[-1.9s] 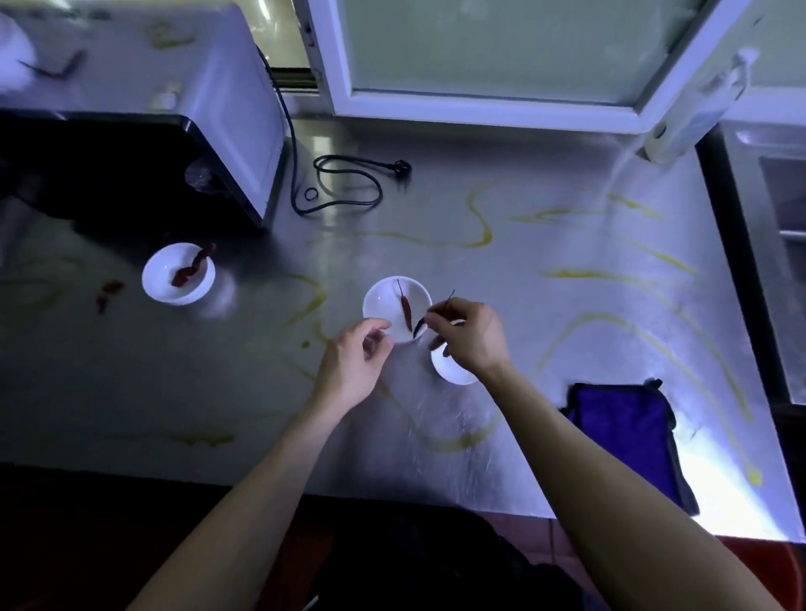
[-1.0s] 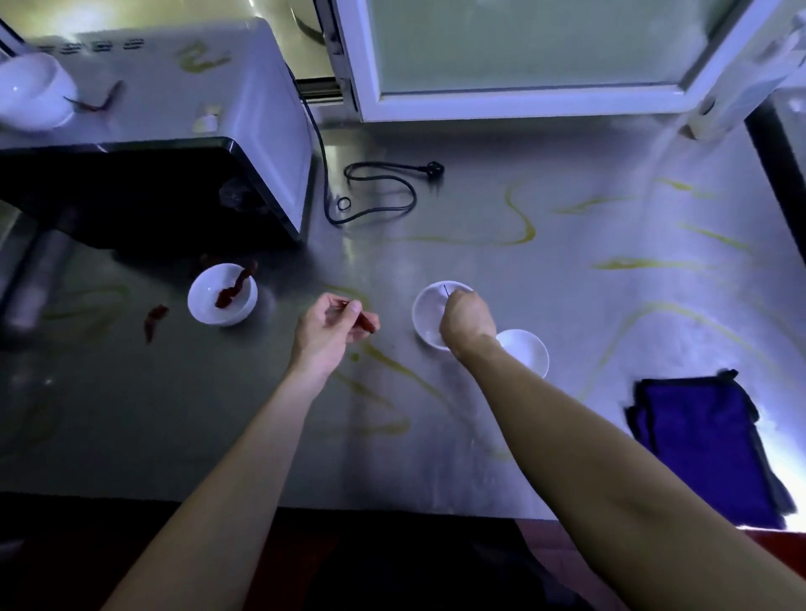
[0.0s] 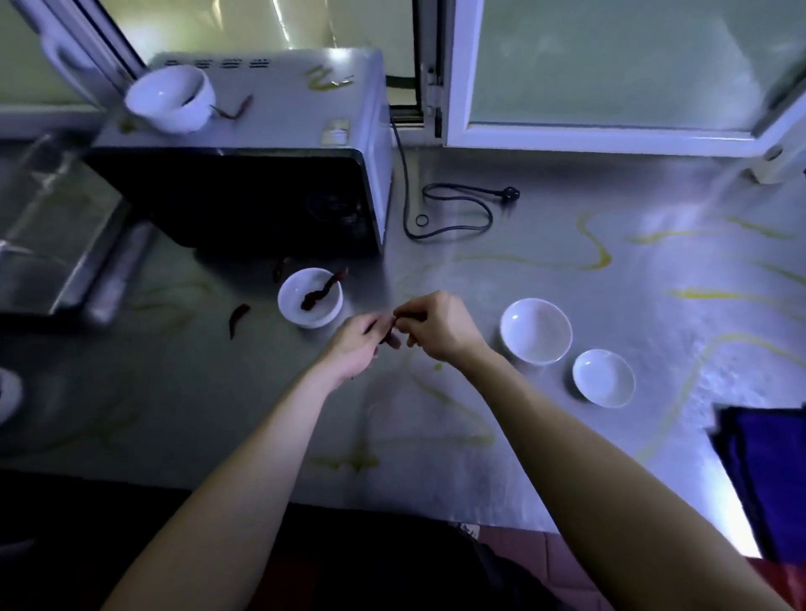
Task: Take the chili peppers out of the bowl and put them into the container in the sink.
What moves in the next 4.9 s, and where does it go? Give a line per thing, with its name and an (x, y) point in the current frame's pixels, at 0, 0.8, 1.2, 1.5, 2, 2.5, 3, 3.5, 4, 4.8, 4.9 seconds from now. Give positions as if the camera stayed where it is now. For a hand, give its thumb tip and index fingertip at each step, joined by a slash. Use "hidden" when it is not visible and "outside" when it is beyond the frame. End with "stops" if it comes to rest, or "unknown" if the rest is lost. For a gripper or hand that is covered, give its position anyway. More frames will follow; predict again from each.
red chili pepper: (392, 324) (220, 328) (250, 320) (170, 313) (117, 319) hidden hidden hidden hidden hidden hidden
curved red chili pepper: (237, 319) (237, 319) (244, 317) (167, 308) (117, 315) outside outside outside hidden hidden hidden
large dried red chili pepper: (321, 291) (310, 301) (285, 258) (257, 262) (205, 269) (80, 289) (5, 249) (13, 232) (5, 206) outside outside
red chili pepper: (280, 268) (280, 268) (280, 268) (252, 267) (194, 264) (59, 281) outside (9, 221) hidden hidden hidden
left hand: (386, 314)/(398, 331) (228, 332)/(218, 341) (243, 323)/(236, 332) (180, 323)/(161, 329) (130, 328)/(106, 336) outside outside outside outside outside outside
right hand: (409, 322)/(402, 328) (308, 296)/(311, 289) (285, 265)/(299, 260) (273, 266)/(285, 260) (185, 277)/(205, 280) (64, 296)/(81, 304) outside/(13, 253) outside/(23, 240) (8, 211)/(21, 202) outside outside

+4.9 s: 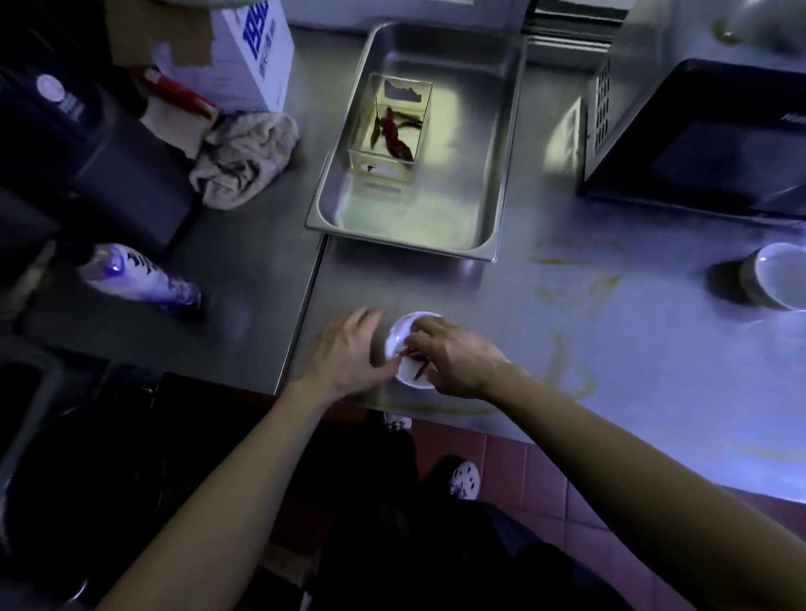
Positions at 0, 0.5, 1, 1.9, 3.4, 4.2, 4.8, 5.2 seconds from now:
bunch of red chili peppers: (416, 360) (407, 357) (430, 290) (381, 130) (384, 138) stops
long-stemmed red chili pepper: outside outside outside hidden hidden outside outside (450, 155)
left hand: (396, 358)/(378, 317) (430, 390)/(404, 310) (382, 290)/(379, 261) (384, 189)/(371, 148) (680, 176)/(712, 73) (698, 173)/(704, 76) (689, 152)/(707, 86) (381, 236)/(356, 201)
right hand: (428, 366)/(408, 352) (414, 350)/(409, 335) (449, 291)/(443, 280) (390, 139)/(391, 120) outside outside outside (459, 163)/(459, 171)

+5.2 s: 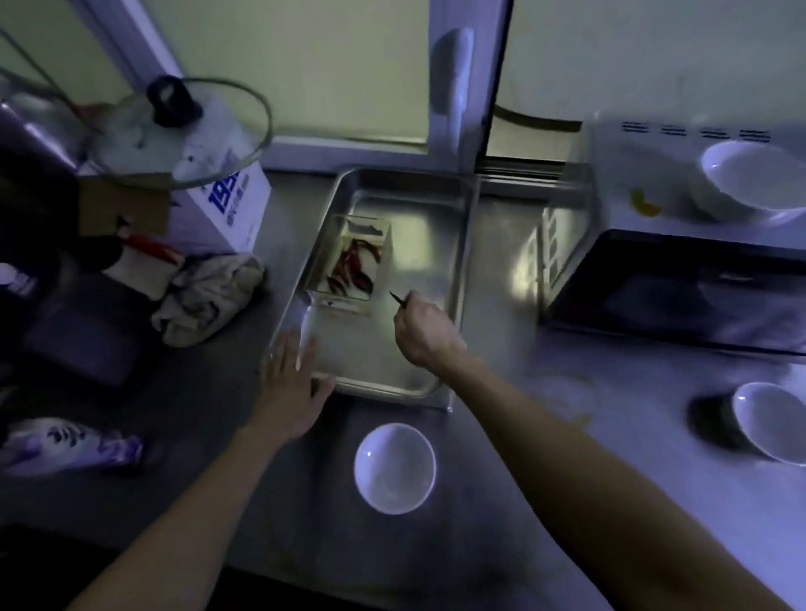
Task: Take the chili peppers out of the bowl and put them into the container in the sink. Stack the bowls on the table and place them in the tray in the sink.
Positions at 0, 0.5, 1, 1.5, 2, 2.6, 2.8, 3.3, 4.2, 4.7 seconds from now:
white bowl: outside outside outside outside outside outside outside outside outside (781, 413)
white bowl: (394, 467) (394, 467) (394, 467) (396, 462) (508, 440) (761, 408) (765, 410) (783, 425) stops
long-stemmed red chili pepper: (398, 300) (331, 245) hidden hidden hidden hidden hidden hidden hidden hidden
left hand: (333, 377)/(312, 338) (323, 378)/(297, 336) (324, 377)/(298, 336) (358, 448)/(356, 441) (476, 435)/(473, 445) (720, 411)/(707, 404) (724, 422)/(714, 419) outside (791, 517)/(767, 488) (704, 528)/(643, 434)
right hand: (405, 311)/(408, 315) (333, 249)/(339, 241) (402, 385)/(403, 395) (433, 459)/(440, 472) (580, 474)/(584, 495) outside outside outside outside outside

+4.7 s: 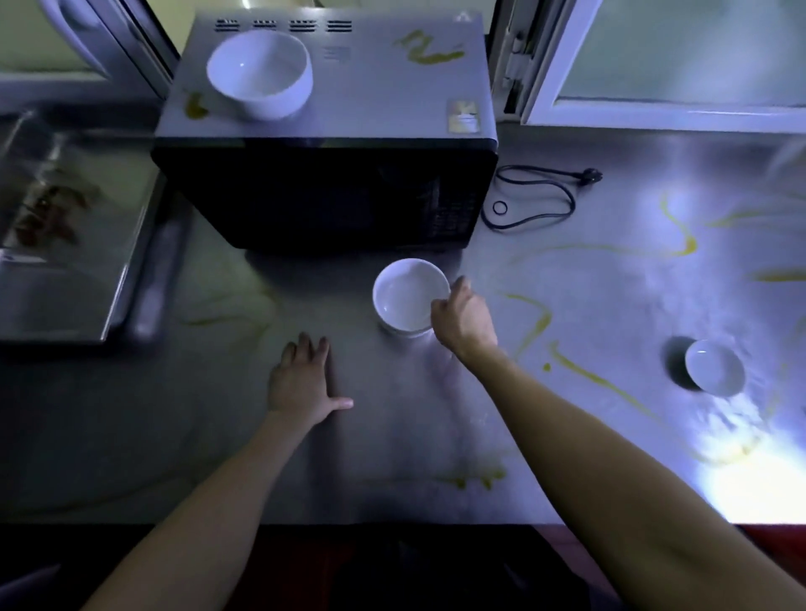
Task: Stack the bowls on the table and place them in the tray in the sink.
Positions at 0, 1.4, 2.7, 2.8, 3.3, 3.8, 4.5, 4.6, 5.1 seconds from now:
white bowl: (411, 294) (398, 309) hidden hidden hidden hidden hidden hidden hidden
white bowl: (259, 73) (406, 281) (413, 285) (409, 282) (419, 281) stops
left hand: (359, 400)/(321, 332) (325, 401)/(323, 331) (390, 261)/(382, 280) (380, 261)/(376, 283) (436, 309)/(405, 236) (435, 335)/(427, 250) (421, 331)/(426, 254) stops
right hand: (445, 302)/(456, 297) (444, 284)/(444, 297) (449, 275)/(449, 288) (441, 262)/(446, 280) (452, 265)/(439, 294) (466, 319)/(437, 288) (470, 317)/(433, 286) (467, 318)/(432, 286) (466, 311)/(433, 282)

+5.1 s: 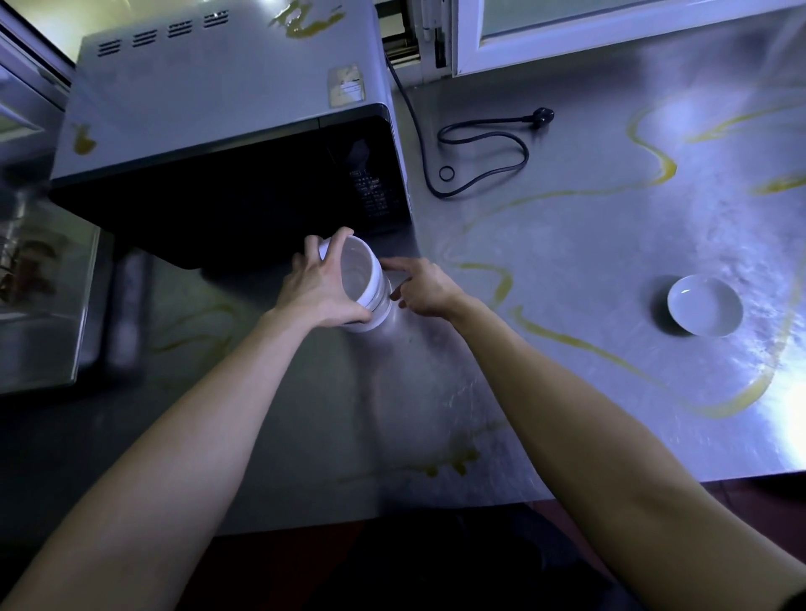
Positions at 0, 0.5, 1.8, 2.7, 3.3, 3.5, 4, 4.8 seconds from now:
white bowl: hidden hidden (353, 316) (263, 324) outside outside outside hidden
white bowl: (374, 322) (374, 322) (366, 326) (290, 331) (12, 372) (23, 369) (14, 371) outside
white bowl: hidden hidden (358, 321) (273, 329) outside outside outside outside
white bowl: (355, 273) (357, 272) (351, 275) (271, 277) outside (12, 318) (3, 323) outside
left hand: (365, 321)/(353, 238) (367, 322)/(355, 238) (293, 270)/(328, 283) (193, 281)/(233, 286) outside outside outside (250, 421)/(248, 396)
right hand: (408, 292)/(374, 268) (409, 295)/(374, 269) (372, 246)/(376, 270) (274, 249)/(277, 281) outside outside outside (306, 436)/(319, 419)

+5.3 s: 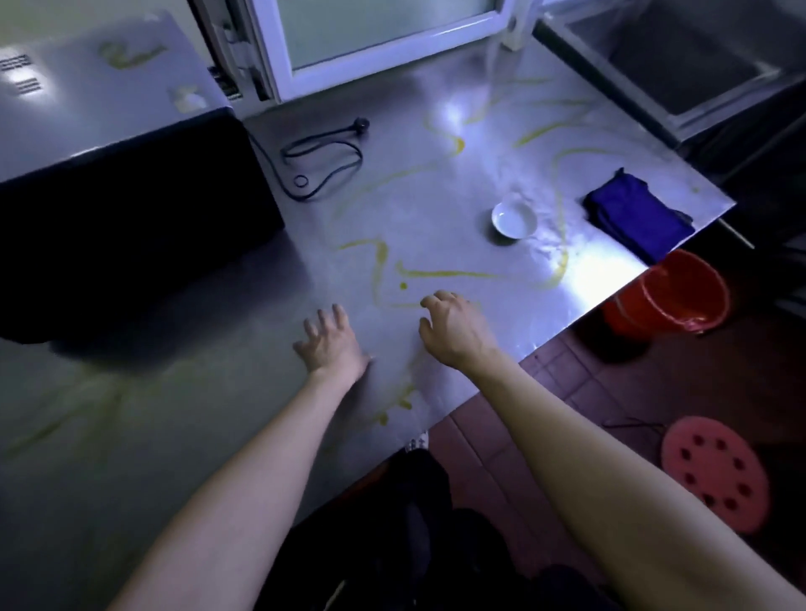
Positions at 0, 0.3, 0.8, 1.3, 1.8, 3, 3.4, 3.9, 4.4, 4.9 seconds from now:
small white dish: (514, 219) (514, 219) (513, 223) (513, 224) (397, 266) outside outside outside outside outside
left hand: (376, 361)/(334, 309) (379, 360)/(338, 316) (430, 272)/(415, 261) (468, 254)/(457, 243) (351, 335)/(338, 317) outside outside outside outside outside
right hand: (427, 322)/(431, 315) (469, 283)/(472, 283) (531, 236)/(546, 241) (538, 234)/(536, 233) (427, 272)/(425, 268) outside outside outside outside (23, 597)/(27, 579)

